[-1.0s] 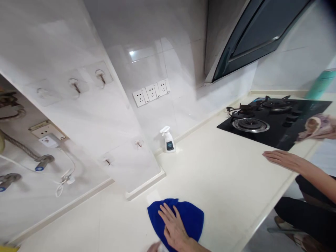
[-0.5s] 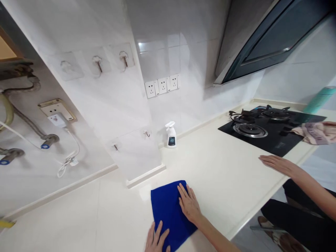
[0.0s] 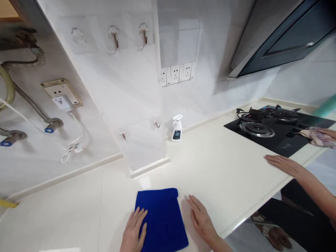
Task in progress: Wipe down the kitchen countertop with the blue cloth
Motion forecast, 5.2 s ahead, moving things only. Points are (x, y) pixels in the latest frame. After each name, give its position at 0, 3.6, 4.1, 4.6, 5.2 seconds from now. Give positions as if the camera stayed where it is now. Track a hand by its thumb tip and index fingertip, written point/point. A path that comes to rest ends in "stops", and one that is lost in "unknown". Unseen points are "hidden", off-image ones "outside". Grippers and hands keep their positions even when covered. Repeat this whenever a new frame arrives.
blue cloth: (161, 220) (120, 183) (121, 177) (117, 178) (107, 202)
left hand: (143, 225)/(147, 211) (129, 167)/(129, 164) (128, 160)/(128, 159) (117, 167)/(119, 162) (113, 192)/(113, 186)

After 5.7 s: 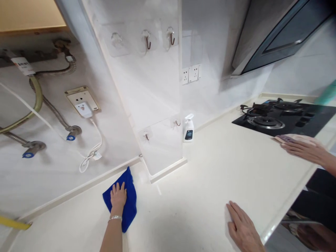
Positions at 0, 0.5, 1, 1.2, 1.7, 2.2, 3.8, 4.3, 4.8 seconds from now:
blue cloth: (121, 200) (121, 199) (120, 198) (120, 199) (128, 197) (135, 205) (136, 206) (134, 188) (133, 188)
left hand: (126, 189)/(125, 183) (131, 193)/(133, 191) (133, 200)/(136, 192) (129, 197)/(131, 193) (136, 191)/(138, 188) (139, 206)/(134, 195) (149, 185)/(145, 177) (144, 170)/(143, 166) (145, 173)/(143, 168)

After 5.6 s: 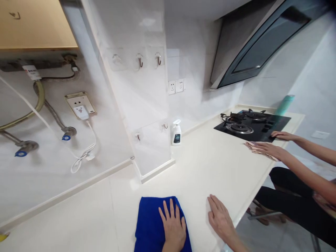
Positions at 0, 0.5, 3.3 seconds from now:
blue cloth: (162, 228) (147, 233) (126, 196)
left hand: (184, 218)/(177, 204) (152, 219)/(150, 205) (138, 184)/(135, 177)

